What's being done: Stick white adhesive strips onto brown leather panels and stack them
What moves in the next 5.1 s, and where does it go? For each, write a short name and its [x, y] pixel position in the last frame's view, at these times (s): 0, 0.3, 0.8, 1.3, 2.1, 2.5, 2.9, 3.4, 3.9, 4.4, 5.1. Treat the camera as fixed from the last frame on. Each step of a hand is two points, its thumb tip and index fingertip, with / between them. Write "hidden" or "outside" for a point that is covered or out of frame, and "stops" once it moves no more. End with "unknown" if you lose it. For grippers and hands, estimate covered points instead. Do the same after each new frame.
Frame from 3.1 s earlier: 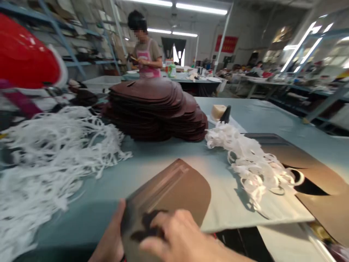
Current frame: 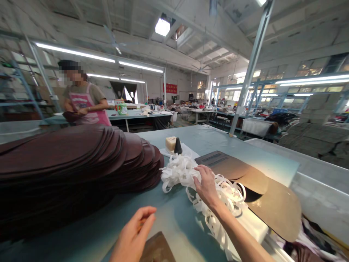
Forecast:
wide white adhesive strip: hidden [184, 172] [162, 191] outside outside outside outside outside outside outside outside
right hand: [197, 177]/[195, 170] [195, 184]/[189, 170] [197, 184]/[191, 173] [173, 197]/[169, 184] outside outside [150, 260]/outside [157, 257]/outside [161, 254]/[161, 254] outside outside

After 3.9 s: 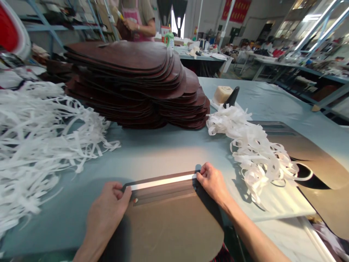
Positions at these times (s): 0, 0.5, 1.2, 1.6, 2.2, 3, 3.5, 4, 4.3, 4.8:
brown leather panel with slot: [166, 224] [156, 230] [154, 221] [157, 228] [163, 227] [162, 202] [156, 199] stops
wide white adhesive strip: [164, 182] [159, 181] [174, 179] [174, 179] [166, 178] [169, 172] [160, 168] stops
thin white adhesive strip: hidden hidden hidden hidden hidden hidden hidden [108, 153] [128, 159] [149, 156]
thin white adhesive strip: hidden hidden hidden hidden hidden hidden hidden [87, 148] [94, 149] [133, 155]
left hand: [128, 188]/[121, 190] [144, 199]/[148, 184] [130, 193]/[133, 181] [127, 189]/[135, 175] [128, 193]/[138, 179] [125, 189]/[137, 180] [59, 185]/[71, 175] [77, 153]/[89, 144] [78, 152]/[85, 145] [148, 160]/[155, 152]
right hand: [201, 175]/[202, 175] [162, 196]/[161, 184] [143, 176]/[142, 178] [141, 183]/[137, 181] [180, 187]/[175, 188] [189, 183]/[186, 181] [107, 157]/[103, 160] [116, 157]/[120, 163] [143, 158]/[149, 166] [150, 154]/[152, 161]

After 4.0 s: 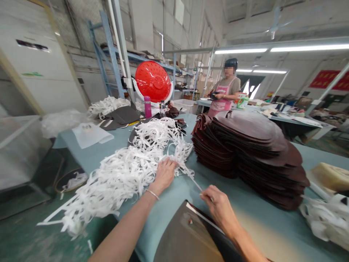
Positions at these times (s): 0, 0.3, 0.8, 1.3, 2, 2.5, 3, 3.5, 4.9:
thin white adhesive strip: [196, 184] [225, 207] [242, 217] [264, 226] [317, 247] [237, 255] outside outside outside
thin white adhesive strip: [185, 172] [198, 179] [214, 198] [225, 202] [202, 170] [180, 184] stops
left hand: [173, 169]/[180, 166] [173, 169]/[178, 165] [229, 216]/[239, 211] [229, 206]/[232, 208] [207, 182]/[205, 186] [232, 249]/[226, 243] outside [193, 249]/[189, 259] outside
right hand: [202, 192]/[201, 198] [244, 218]/[244, 230] [265, 225]/[256, 230] [316, 246]/[301, 246] outside outside/[241, 247] outside outside outside

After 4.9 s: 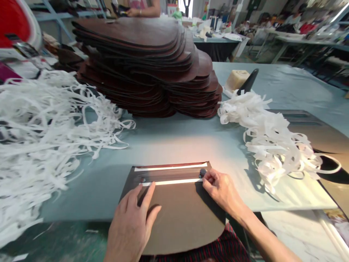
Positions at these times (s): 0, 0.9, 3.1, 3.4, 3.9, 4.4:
brown leather panel with slot: [173, 210] [173, 210] [152, 177] [155, 201] [155, 197] [157, 198]
thin white adhesive strip: [172, 182] [170, 177] [154, 177] [148, 176] [158, 175] [160, 175]
left hand: [152, 202]/[153, 184] [161, 193]/[161, 176] [134, 175]/[140, 164] stops
right hand: [207, 182]/[207, 185] [198, 179]/[192, 177] unknown

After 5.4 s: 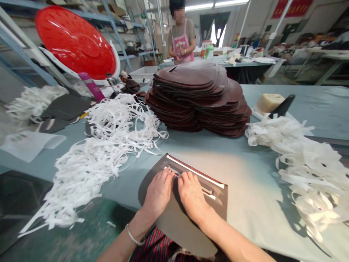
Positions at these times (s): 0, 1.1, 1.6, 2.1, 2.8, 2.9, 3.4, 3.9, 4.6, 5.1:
brown leather panel with slot: [183, 202] [193, 180] [199, 166] [182, 179] [187, 170] stops
thin white adhesive strip: [189, 182] [184, 177] stops
thin white adhesive strip: [153, 153] [153, 153] [165, 152] [196, 157] [189, 189] [187, 191] [185, 188] stops
left hand: [170, 181]/[175, 173] [170, 169]/[177, 163] [166, 159]/[169, 164] [169, 186]/[168, 173] [182, 184]/[181, 193] [175, 187]/[176, 195] [164, 182]/[164, 187] [157, 184]/[159, 188] [156, 183]/[157, 187] [158, 181]/[157, 186]
right hand: [185, 183]/[182, 182] [197, 193]/[195, 180] [173, 153]/[174, 160] [194, 140]/[194, 147] [196, 188]/[197, 194] [201, 189]/[202, 196] [210, 192]/[209, 197] [212, 190]/[215, 197] [213, 192]/[217, 198] [214, 191]/[217, 198]

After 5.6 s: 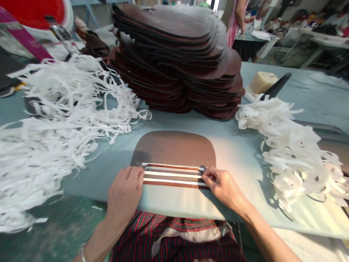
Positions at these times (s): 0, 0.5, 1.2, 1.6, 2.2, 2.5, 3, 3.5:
brown leather panel with slot: [174, 156] [174, 156] [174, 156] [172, 158] [167, 158] [168, 162] [167, 165] [170, 164]
thin white adhesive strip: [172, 174] [171, 174] [174, 175] [166, 169] [163, 169] [161, 170] [166, 171] [173, 173]
left hand: [143, 174]/[143, 175] [134, 191]/[151, 175] [147, 192]/[163, 176] [152, 177]/[158, 166] [146, 175]/[145, 168] [145, 176]/[144, 169] [145, 177]/[150, 164] [148, 177]/[153, 165]
right hand: [207, 177]/[205, 181] [208, 179]/[207, 181] [208, 179]/[207, 180] [184, 176]/[181, 180] [186, 168]/[185, 171] [167, 166]/[167, 171] [173, 179]/[165, 174] [209, 185]/[203, 185]

